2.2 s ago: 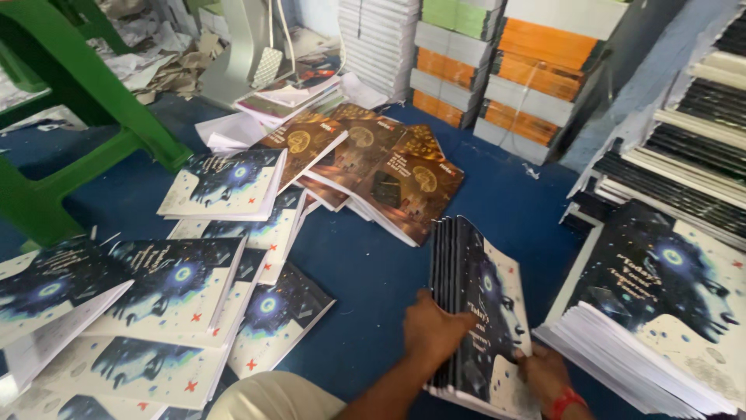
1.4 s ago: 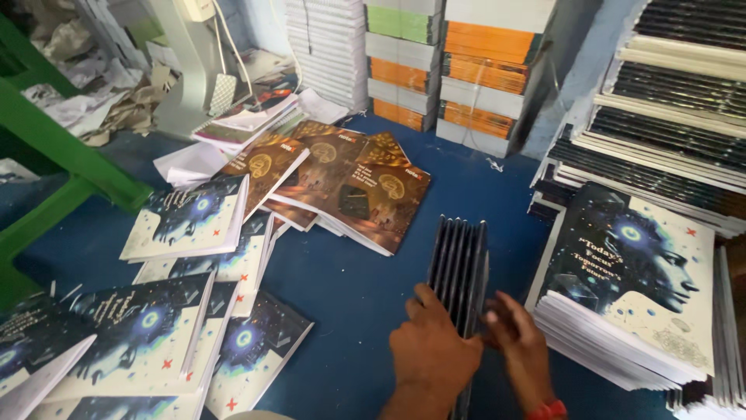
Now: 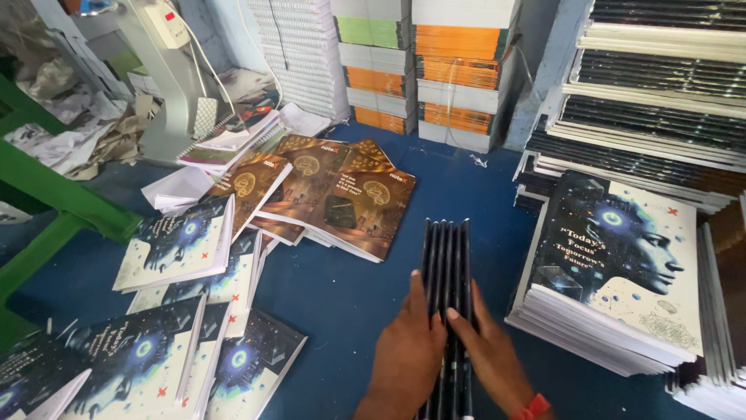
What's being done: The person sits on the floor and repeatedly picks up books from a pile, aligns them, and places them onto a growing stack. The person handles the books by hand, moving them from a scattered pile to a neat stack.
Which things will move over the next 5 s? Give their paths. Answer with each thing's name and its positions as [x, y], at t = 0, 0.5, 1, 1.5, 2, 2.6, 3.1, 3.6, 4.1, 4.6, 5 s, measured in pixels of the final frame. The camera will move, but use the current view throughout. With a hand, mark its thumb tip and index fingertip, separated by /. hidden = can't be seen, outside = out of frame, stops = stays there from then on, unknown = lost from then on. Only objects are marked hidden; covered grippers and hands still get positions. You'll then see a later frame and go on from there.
bundle of blue-and-white face-cover notebooks: [446, 315] [451, 318] [444, 317] [419, 352] [430, 345] [431, 347] [427, 354] [422, 361] [429, 339] [491, 337] [540, 368]
left hand: [438, 314]/[408, 272] [478, 326]/[423, 305] [436, 341]/[421, 302] [416, 371]/[425, 329] [369, 375]/[341, 301] [379, 373]/[383, 301] [394, 368]/[390, 345] [392, 379]/[389, 350] [436, 370]/[420, 357] [417, 341]/[421, 321] [415, 341]/[390, 299]
right hand: [452, 310]/[470, 276] [508, 292]/[452, 291] [472, 310]/[506, 261] [497, 364]/[472, 306] [504, 366]/[492, 299] [495, 365]/[485, 312] [494, 371]/[486, 309] [470, 331]/[446, 335] [445, 339]/[448, 317] [556, 336]/[545, 291] [582, 332]/[565, 289]

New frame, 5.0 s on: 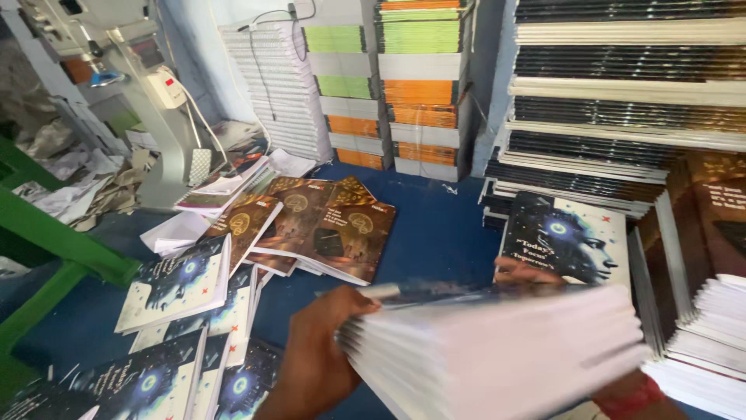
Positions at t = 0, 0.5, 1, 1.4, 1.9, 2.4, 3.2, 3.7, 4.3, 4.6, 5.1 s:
bundle of blue-and-white face-cover notebooks: [490, 344] [444, 330] [442, 301] [530, 278] [564, 253] [565, 252] [567, 236] stops
blue-and-white face-cover notebook: [138, 380] [138, 380] [138, 380] [138, 380] [138, 380] [138, 380] [138, 380] [138, 380] [190, 382] [204, 383] [222, 385]
left hand: [391, 334]/[368, 299] [415, 401]/[415, 385] [352, 299]/[354, 286] [471, 270]/[467, 272] [523, 243]/[514, 248] [523, 238]/[502, 248] [356, 327]/[352, 327] [224, 378]/[167, 370] [245, 369]/[246, 360] [213, 398]/[169, 370] [226, 418]/[196, 362]
right hand: [534, 323]/[522, 290] [525, 317]/[512, 332] [511, 327]/[486, 299] [581, 302]/[564, 298] [598, 272]/[598, 275] [599, 271]/[603, 274] [467, 327]/[465, 305] [448, 375]/[440, 350] [446, 380]/[438, 354] [451, 383]/[442, 358] [459, 386]/[450, 360]

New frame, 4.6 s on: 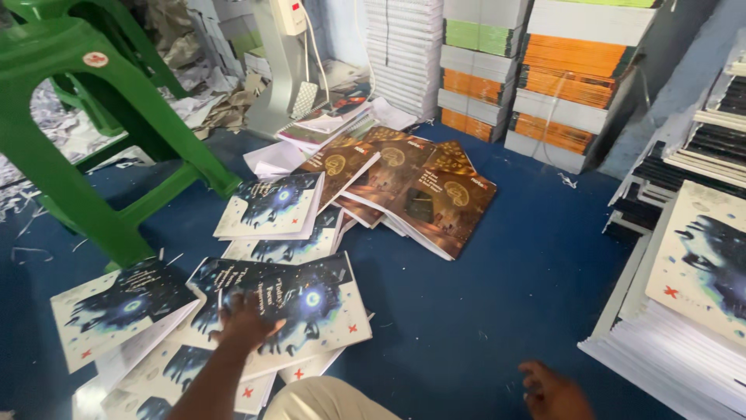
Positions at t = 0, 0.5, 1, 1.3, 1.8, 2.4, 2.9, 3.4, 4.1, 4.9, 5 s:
blue-and-white face-cover notebook: [291, 309] [307, 318] [397, 290] [512, 315] [508, 338] [549, 348] [549, 348] [549, 348] [549, 348] hidden hidden
blue-and-white face-cover notebook: [207, 297] [207, 297] [207, 297] [207, 297] [207, 297] [252, 306] [373, 276] [468, 310] [514, 341] [495, 339] [493, 341]
left hand: [287, 322]/[255, 285] [295, 342]/[277, 285] [371, 270]/[357, 262] [445, 299]/[439, 299] [335, 285]/[329, 276] [291, 315]/[289, 304] [396, 286]/[393, 282] [528, 313]/[518, 306] [465, 335]/[457, 340] [438, 333]/[444, 323] [439, 333]/[446, 324]
right hand: [521, 389]/[517, 360] [528, 395]/[523, 365] [503, 373]/[518, 354] [520, 359]/[518, 347] [522, 376]/[525, 368] [527, 370]/[551, 354] [471, 397]/[490, 343] [440, 408]/[452, 362] [545, 350]/[544, 336] [528, 346]/[542, 331] [527, 350]/[537, 335]

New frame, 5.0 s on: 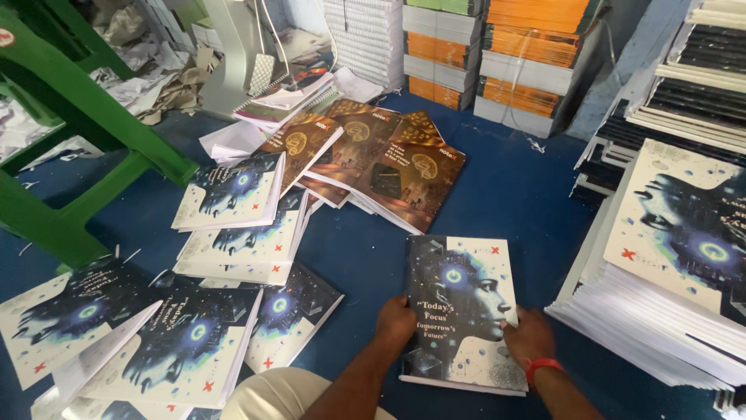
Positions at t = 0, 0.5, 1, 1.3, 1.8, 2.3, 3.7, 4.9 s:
bunch of several blue-and-white face-cover notebooks: [238, 210] [238, 210] [238, 210] [238, 210] [238, 210] [238, 210] [260, 206] [401, 208]
left hand: [411, 308]/[419, 298] [419, 309]/[415, 302] [284, 282]/[272, 270] [267, 305]/[241, 281] [305, 271]/[275, 230] [320, 236]/[273, 193] [244, 167]/[225, 149] [339, 93]/[288, 66]
right hand: [498, 316]/[508, 301] [497, 310]/[523, 286] [500, 313]/[524, 286] [502, 316]/[527, 289] [503, 316]/[532, 287] [500, 306]/[537, 285] [471, 293]/[501, 256] [433, 221]/[445, 195]

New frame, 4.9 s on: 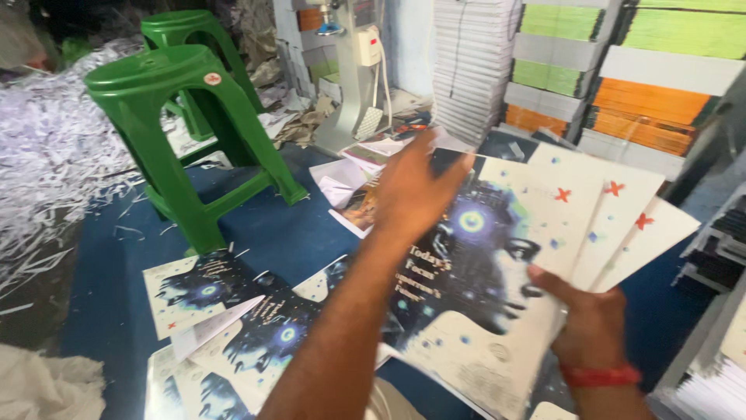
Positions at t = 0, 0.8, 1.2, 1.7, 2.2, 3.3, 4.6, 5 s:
bunch of several blue-and-white face-cover notebooks: [501, 262] [595, 371] [595, 378] [565, 384] [558, 360] [569, 369] [574, 368] [577, 369]
blue-and-white face-cover notebook: [270, 338] [270, 338] [270, 338] [270, 338] [270, 338] [270, 338] [279, 364] [373, 286]
left hand: [480, 160]/[435, 134] [555, 333]/[546, 340] [539, 340]/[535, 334] [504, 341]/[493, 363] [556, 345]/[540, 358] [542, 353]/[550, 359] [311, 354]/[335, 315] [413, 236]/[402, 225]
right hand: [538, 278]/[550, 257] [623, 392]/[627, 387] [635, 394]/[637, 380] [595, 417]/[619, 401] [589, 405]/[570, 386] [550, 346]/[588, 327] [574, 365]/[636, 315] [572, 365]/[633, 314]

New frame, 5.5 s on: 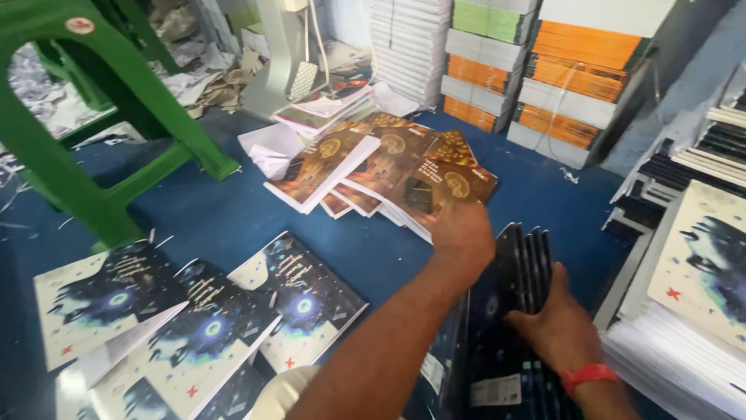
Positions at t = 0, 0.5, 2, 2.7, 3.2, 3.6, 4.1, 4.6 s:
bunch of several blue-and-white face-cover notebooks: [519, 317] [503, 317] [507, 304] [474, 316] [487, 320] [485, 314] [482, 318] [475, 326]
blue-and-white face-cover notebook: [452, 338] [487, 309] hidden hidden hidden hidden hidden hidden
left hand: [486, 230]/[478, 223] [501, 278]/[480, 282] [499, 318]/[530, 275] [423, 335]/[421, 270] [424, 329]/[422, 268] [425, 331]/[390, 248] [415, 333]/[409, 277] [476, 344]/[480, 314]
right hand: [510, 318]/[559, 267] [504, 293]/[537, 273] [560, 323]/[548, 272] [531, 363]/[547, 297] [541, 360]/[551, 305] [531, 355]/[582, 282] [533, 350]/[557, 299] [532, 353]/[554, 315]

